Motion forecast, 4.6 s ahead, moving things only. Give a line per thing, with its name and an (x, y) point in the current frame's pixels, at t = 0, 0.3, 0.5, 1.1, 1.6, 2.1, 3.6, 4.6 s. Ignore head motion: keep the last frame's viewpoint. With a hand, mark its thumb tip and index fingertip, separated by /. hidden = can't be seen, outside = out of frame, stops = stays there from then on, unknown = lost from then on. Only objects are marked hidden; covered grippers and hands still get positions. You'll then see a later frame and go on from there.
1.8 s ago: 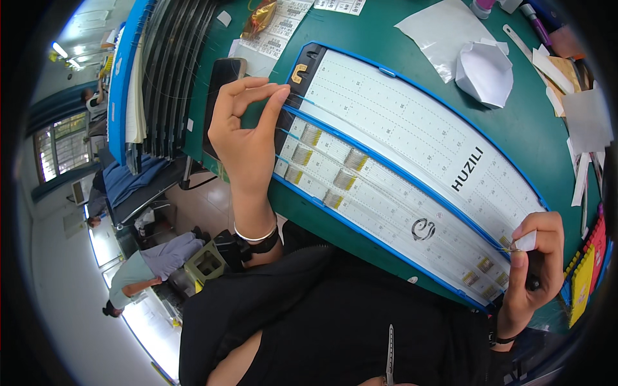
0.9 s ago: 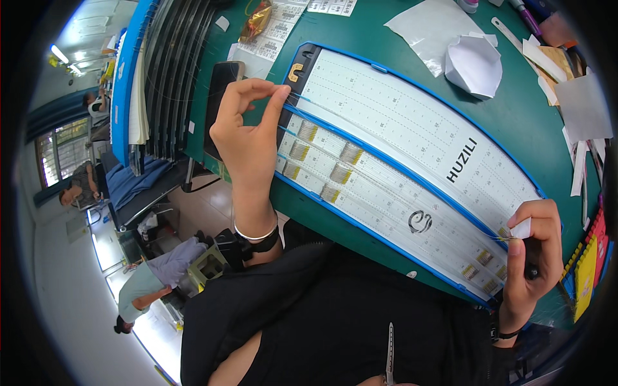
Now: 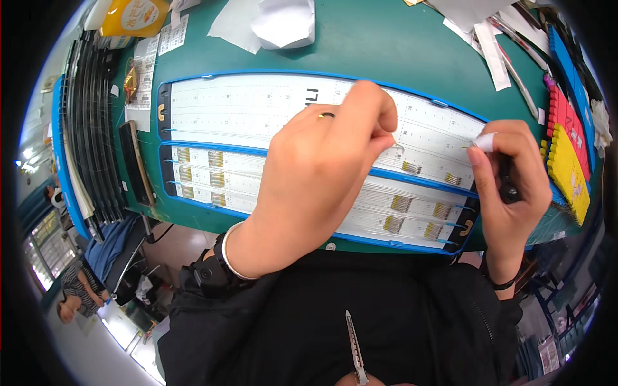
black-handled pliers: (509, 183) (514, 185) (529, 177) (519, 223) (506, 222) (459, 153) (458, 165) (463, 176)
fishing hook with yellow wrap and leader line: (466, 148) (474, 163) (469, 152) (455, 120) stops
fishing hook with yellow wrap and leader line: (398, 150) (405, 143) (410, 148) (412, 148) (410, 151) (397, 138) (408, 148) (416, 155)
left hand: (374, 139)/(374, 124) (383, 137)/(380, 119) (390, 140)/(385, 124) (396, 146)/(389, 123) (394, 145)/(389, 124) (384, 133)/(366, 111) (375, 198)/(391, 150) unknown
right hand: (468, 152)/(485, 149) (474, 166)/(490, 162) (495, 148)/(507, 146) (540, 258)/(530, 181) (565, 238)/(526, 192) (444, 205)/(490, 158) (472, 165)/(486, 173) (479, 173)/(490, 184)

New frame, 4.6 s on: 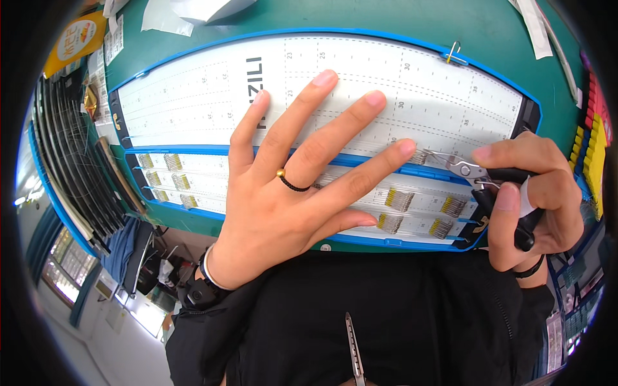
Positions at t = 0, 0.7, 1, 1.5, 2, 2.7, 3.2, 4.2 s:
black-handled pliers: (491, 181) (486, 179) (497, 179) (541, 204) (540, 190) (523, 190) (519, 197) (518, 196)
fishing hook with yellow wrap and leader line: (453, 51) (453, 51) (453, 51) (457, 53) (444, 39) (465, 156) (471, 171) (466, 169)
fishing hook with yellow wrap and leader line: (427, 153) (412, 155) (412, 155) (412, 155) (412, 155) hidden hidden hidden
right hand: (513, 179)/(526, 202) (502, 183)/(519, 203) (511, 182)/(532, 195) (562, 208)/(565, 200) (558, 191)/(558, 184) (516, 227)/(544, 198) (525, 204)/(540, 216) (528, 199)/(542, 214)

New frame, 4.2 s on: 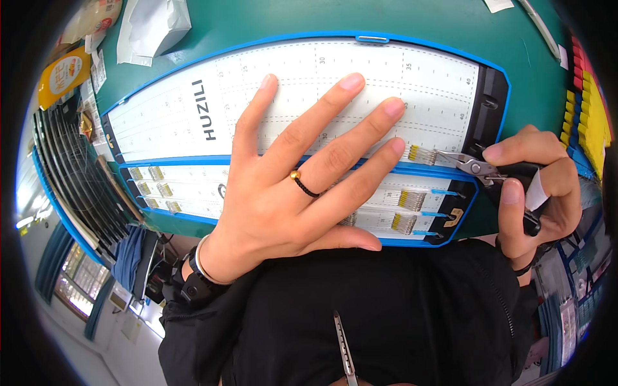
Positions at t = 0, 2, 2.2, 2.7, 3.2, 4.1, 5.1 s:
left hand: (390, 257)/(379, 149) (380, 249)/(355, 157) (379, 248)/(355, 155) (379, 243)/(366, 156) (381, 242)/(374, 157) (359, 251)/(361, 232) (371, 224)/(396, 156)
right hand: (509, 177)/(530, 193) (508, 186)/(527, 199) (510, 182)/(527, 198) (515, 180)/(533, 196) (513, 178)/(536, 195) (523, 168)/(531, 181) (500, 192)/(522, 193)

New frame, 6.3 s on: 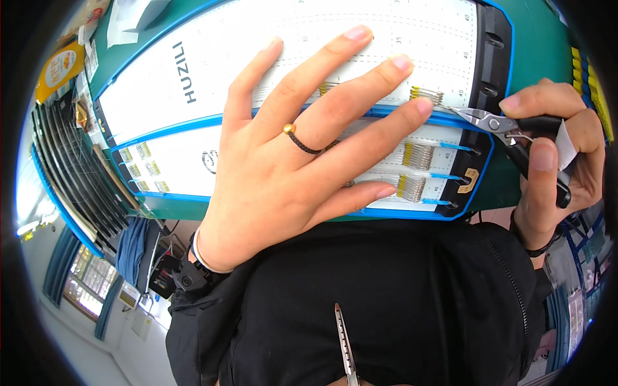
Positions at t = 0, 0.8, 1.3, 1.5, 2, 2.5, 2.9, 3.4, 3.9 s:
black-handled pliers: (517, 131) (509, 130) (502, 130) (504, 129) (508, 129) (519, 125) stops
left hand: (379, 196)/(401, 115) (368, 181)/(384, 108) (372, 182)/(383, 105) (370, 179)/(384, 108) (366, 173)/(389, 108) (343, 187)/(372, 170) (347, 187)/(371, 171) (353, 186)/(379, 173) (361, 180)/(387, 170)
right hand: (536, 138)/(543, 148) (528, 129)/(549, 157) (527, 129)/(542, 151) (527, 130)/(546, 156) (528, 133)/(546, 159) (543, 132)/(551, 144) (545, 134)/(552, 141) stops

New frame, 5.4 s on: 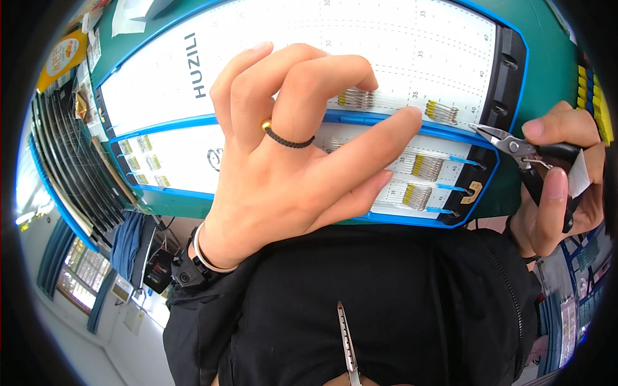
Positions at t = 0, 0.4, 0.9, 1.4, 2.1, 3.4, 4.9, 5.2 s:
black-handled pliers: (533, 157) (525, 154) (515, 154) (516, 153) (521, 159) (516, 155) (522, 161) (519, 160)
left hand: (369, 171)/(394, 120) (368, 172)/(389, 115) (376, 174)/(400, 115) (381, 181)/(403, 122) (379, 175)/(412, 129) (369, 166)/(399, 114) (374, 170)/(411, 130) (372, 168)/(412, 128)
right hand: (551, 169)/(564, 180) (544, 164)/(559, 177) (531, 161)/(550, 178) (530, 166)/(553, 175) (538, 166)/(552, 176) (530, 160)/(548, 176) (540, 169)/(554, 179) (536, 166)/(554, 181)

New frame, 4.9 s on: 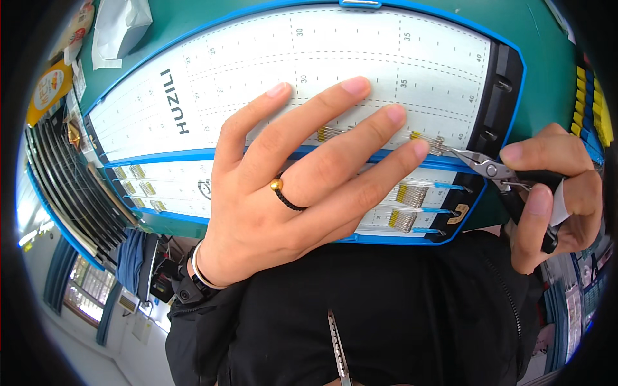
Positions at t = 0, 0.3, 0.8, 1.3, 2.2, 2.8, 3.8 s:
left hand: (358, 192)/(395, 151) (357, 190)/(395, 150) (345, 185)/(380, 140) (347, 186)/(383, 138) (349, 192)/(393, 158) (345, 192)/(394, 157) (336, 182)/(379, 140)
right hand: (532, 187)/(546, 200) (528, 185)/(546, 202) (526, 183)/(544, 199) (534, 191)/(553, 203) (532, 197)/(551, 207) (524, 197)/(546, 210) (524, 188)/(544, 209)

